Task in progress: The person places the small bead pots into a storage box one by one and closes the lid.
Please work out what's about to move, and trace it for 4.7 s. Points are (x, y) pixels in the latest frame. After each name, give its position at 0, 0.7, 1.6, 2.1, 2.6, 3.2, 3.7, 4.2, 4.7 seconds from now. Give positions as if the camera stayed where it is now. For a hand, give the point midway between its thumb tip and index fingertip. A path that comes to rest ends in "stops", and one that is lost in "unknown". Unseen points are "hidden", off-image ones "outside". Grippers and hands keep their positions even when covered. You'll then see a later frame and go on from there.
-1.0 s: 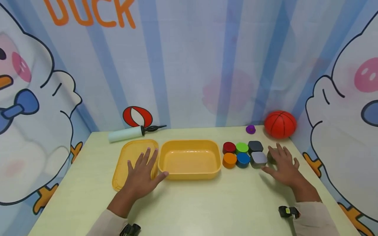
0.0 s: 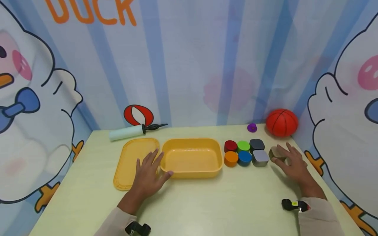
beige square bead pot: (275, 153) (275, 154) (276, 154) (278, 153) (276, 146) (266, 140) (248, 137) (234, 137) (220, 137)
right hand: (268, 149) (269, 149) (269, 150) (271, 149) (269, 144) (258, 139) (244, 137) (232, 136) (219, 136)

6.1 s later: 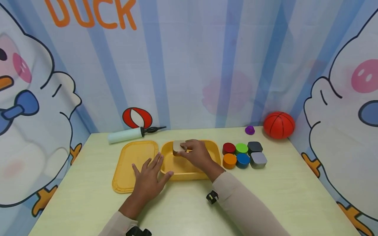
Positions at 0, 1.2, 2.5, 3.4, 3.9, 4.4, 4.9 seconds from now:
beige square bead pot: (180, 147) (173, 156) stops
right hand: (179, 146) (175, 154) (177, 149) (196, 143) (215, 143) (231, 145) (242, 148)

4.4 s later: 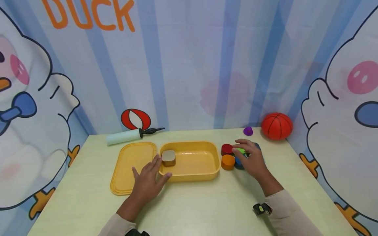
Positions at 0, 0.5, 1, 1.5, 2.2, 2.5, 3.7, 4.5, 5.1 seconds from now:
light grey square bead pot: (257, 160) (257, 160) (257, 160) (256, 160) (256, 160) (256, 161) (259, 159) (260, 153) (251, 150)
right hand: (229, 146) (241, 149) (251, 151) (251, 153) (250, 155) (250, 156) (253, 155) (255, 150) (247, 148)

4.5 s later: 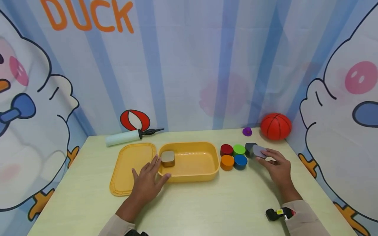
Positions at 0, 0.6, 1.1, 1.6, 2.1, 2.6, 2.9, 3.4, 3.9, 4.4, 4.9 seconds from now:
light grey square bead pot: (259, 153) (250, 150) (242, 147) (231, 143) (218, 144) (205, 146) (196, 150) (187, 157) (182, 162) (178, 167) (176, 167)
right hand: (254, 151) (246, 149) (240, 146) (229, 142) (218, 144) (206, 146) (197, 148) (188, 154) (183, 160) (180, 164) (179, 163)

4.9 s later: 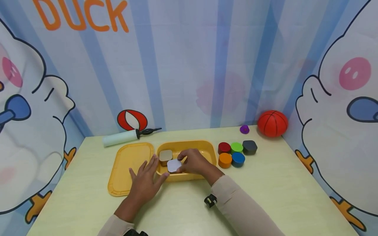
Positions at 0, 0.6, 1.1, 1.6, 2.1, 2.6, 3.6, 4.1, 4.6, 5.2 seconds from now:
light grey square bead pot: (174, 166) (169, 167) (166, 167) stops
right hand: (177, 162) (176, 163) (174, 162) (180, 159) (185, 157) (197, 155) (228, 143) (238, 142) (244, 142) (242, 144)

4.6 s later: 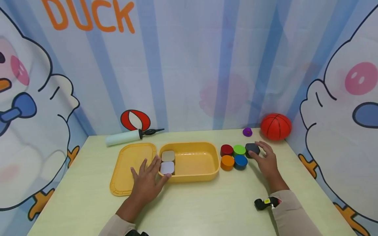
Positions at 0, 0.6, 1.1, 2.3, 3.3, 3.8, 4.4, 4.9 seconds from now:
dark grey square bead pot: (252, 150) (252, 150) (252, 150) (255, 147) (253, 144) (247, 142) (234, 141) (221, 141)
right hand: (247, 144) (245, 146) (245, 147) (249, 144) (247, 141) (243, 139) (232, 140) (220, 140)

